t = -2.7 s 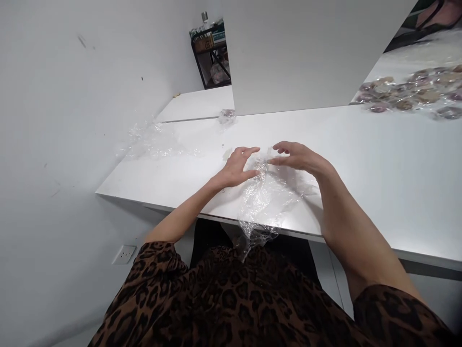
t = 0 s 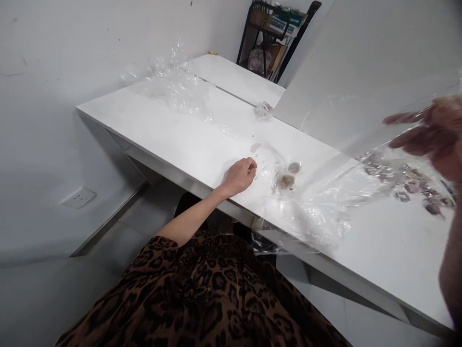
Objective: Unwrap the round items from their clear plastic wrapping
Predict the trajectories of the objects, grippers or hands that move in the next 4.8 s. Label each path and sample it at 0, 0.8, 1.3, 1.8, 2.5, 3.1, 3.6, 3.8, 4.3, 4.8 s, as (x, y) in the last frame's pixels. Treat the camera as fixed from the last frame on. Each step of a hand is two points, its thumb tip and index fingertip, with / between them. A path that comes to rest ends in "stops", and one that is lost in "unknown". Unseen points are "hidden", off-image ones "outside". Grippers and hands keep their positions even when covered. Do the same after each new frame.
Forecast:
clear plastic wrap: (325, 198) (343, 141) (267, 174) (236, 168) (241, 169) (240, 169) (241, 171) (240, 169) (277, 185) hidden
tan round item: (287, 181) (287, 181) (287, 181) (294, 181) (275, 163) (274, 161) (301, 172) (378, 172) hidden hidden
grayish round item: (294, 168) (294, 168) (294, 168) (294, 168) (283, 161) (283, 163) hidden hidden hidden hidden
left hand: (252, 169)/(255, 171) (262, 157)/(254, 139) (259, 154)/(260, 153) (211, 149)/(209, 152) (219, 151)/(213, 153) (221, 151)/(214, 153) (221, 151)/(212, 153) (222, 151)/(213, 152) (257, 187)/(252, 169) unknown

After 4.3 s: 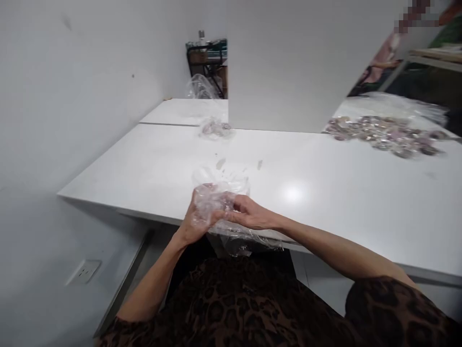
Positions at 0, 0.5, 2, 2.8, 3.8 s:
clear plastic wrap: (220, 204) hidden (114, 146) stops
clear plastic wrap: (223, 129) (223, 129) (264, 152) (249, 174) (250, 180)
dark gray round item: hidden hidden (224, 181) (214, 185) (214, 185)
pink round item: hidden hidden (232, 173) (229, 187) (229, 187)
right hand: (220, 216)/(208, 203) (236, 159)/(236, 156) (330, 140)/(322, 129) (317, 180)/(318, 178) (253, 121)/(264, 131)

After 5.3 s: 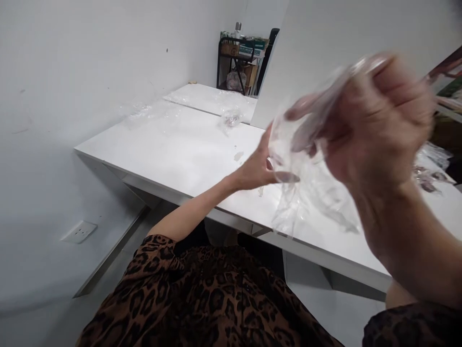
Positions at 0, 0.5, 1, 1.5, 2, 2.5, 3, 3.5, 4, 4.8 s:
clear plastic wrap: (314, 159) (218, 106) (180, 114) (157, 118) stops
dark gray round item: (252, 165) (252, 165) (252, 165) (238, 165) (255, 178) (316, 172) (288, 153) (277, 155) (351, 143) hidden
pink round item: (266, 170) (266, 170) (267, 168) (245, 167) (271, 172) (306, 178) (298, 159) (279, 166) (353, 146) hidden
left hand: (282, 164)/(268, 115) (196, 113)/(198, 121) unknown
right hand: (379, 48)/(365, 73) (296, 137)/(299, 140) (258, 174)/(265, 170) (235, 166)/(244, 169) (240, 180)/(249, 179) (306, 150)/(302, 168) (308, 144)/(298, 160) (278, 152)/(274, 161) (351, 147)/(353, 147) (259, 162)/(260, 161)

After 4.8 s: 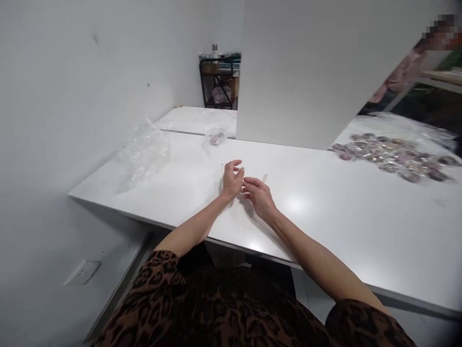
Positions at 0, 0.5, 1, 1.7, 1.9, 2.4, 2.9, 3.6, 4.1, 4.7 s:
clear plastic wrap: (217, 138) (217, 137) (223, 147) (251, 159) (280, 167) (281, 180) (284, 178) (293, 199) (270, 166) (263, 184)
left hand: (240, 167)/(240, 162) (215, 147)/(202, 135) (234, 163)/(237, 164) (238, 130)/(246, 130) (225, 162)/(215, 149) (253, 169)/(244, 158) (272, 202)/(269, 207) (263, 183)/(266, 177) (230, 159)/(235, 156) (238, 163)/(236, 161)
right hand: (244, 184)/(246, 180) (242, 186)/(242, 185) (253, 177)/(257, 173) (266, 165)/(266, 173) (277, 166)/(279, 172) (271, 170)/(274, 172) (275, 173)/(280, 173) (262, 171)/(261, 173) (268, 168)/(269, 168) (237, 200)/(228, 191)

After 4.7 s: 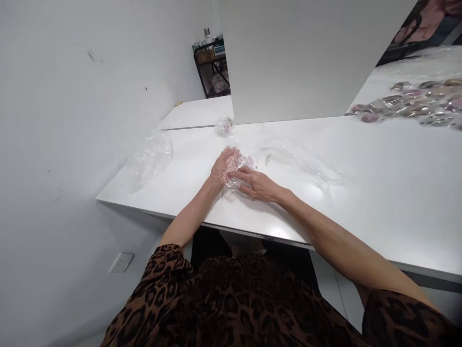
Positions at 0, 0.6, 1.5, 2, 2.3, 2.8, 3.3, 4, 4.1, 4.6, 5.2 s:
clear plastic wrap: (263, 166) (256, 153) (237, 163) (223, 116) (213, 130) (203, 163) (240, 180) (189, 166) (186, 166) (190, 170) (191, 174)
dark gray round item: (258, 182) (258, 182) (258, 182) (258, 182) (258, 182) (258, 182) (259, 186) (260, 189) (257, 188) (235, 176) (293, 181)
pink round item: hidden hidden (249, 165) (249, 165) (249, 165) (249, 165) (249, 165) (249, 165) (249, 165) (246, 172) (308, 175)
left hand: (234, 148)/(234, 146) (227, 146)/(231, 136) (217, 115)/(228, 98) (182, 44)/(191, 0) (165, 71)/(178, 31) (174, 114)/(189, 104) (238, 169)/(235, 166) (175, 159)/(175, 161) (175, 160)/(176, 162) (173, 162)/(175, 166) unknown
right hand: (236, 186)/(227, 178) (267, 147)/(265, 152) (263, 149)/(265, 155) unknown

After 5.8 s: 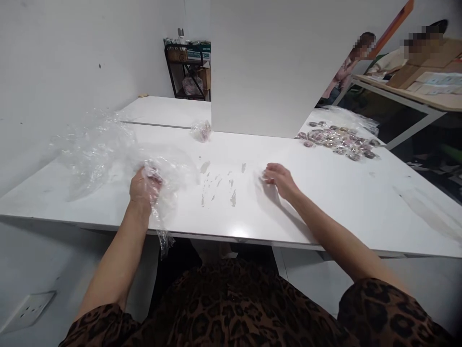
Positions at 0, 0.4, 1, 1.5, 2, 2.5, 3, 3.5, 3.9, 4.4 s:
clear plastic wrap: (165, 183) (166, 159) (124, 126) (124, 126) hidden hidden hidden hidden hidden hidden
clear plastic wrap: hidden hidden (227, 142) (237, 144) (235, 165) (239, 176) (259, 163) (279, 161) (257, 170) (263, 163)
left hand: (155, 166)/(152, 167) (142, 130)/(138, 132) (195, 137)/(189, 134) (232, 144)/(229, 145) (219, 139)/(216, 147) (211, 142)/(206, 149) (233, 168)/(232, 159) (251, 168)/(246, 170) (231, 148)/(229, 161) (240, 152)/(239, 156)
right hand: (264, 169)/(269, 167) (219, 188)/(220, 184) (218, 189)/(219, 193) (223, 182)/(222, 185) (243, 163)/(249, 152) (261, 146)/(262, 158) (286, 140)/(288, 149) (300, 138)/(302, 151) (280, 145)/(283, 156) (285, 149)/(288, 153)

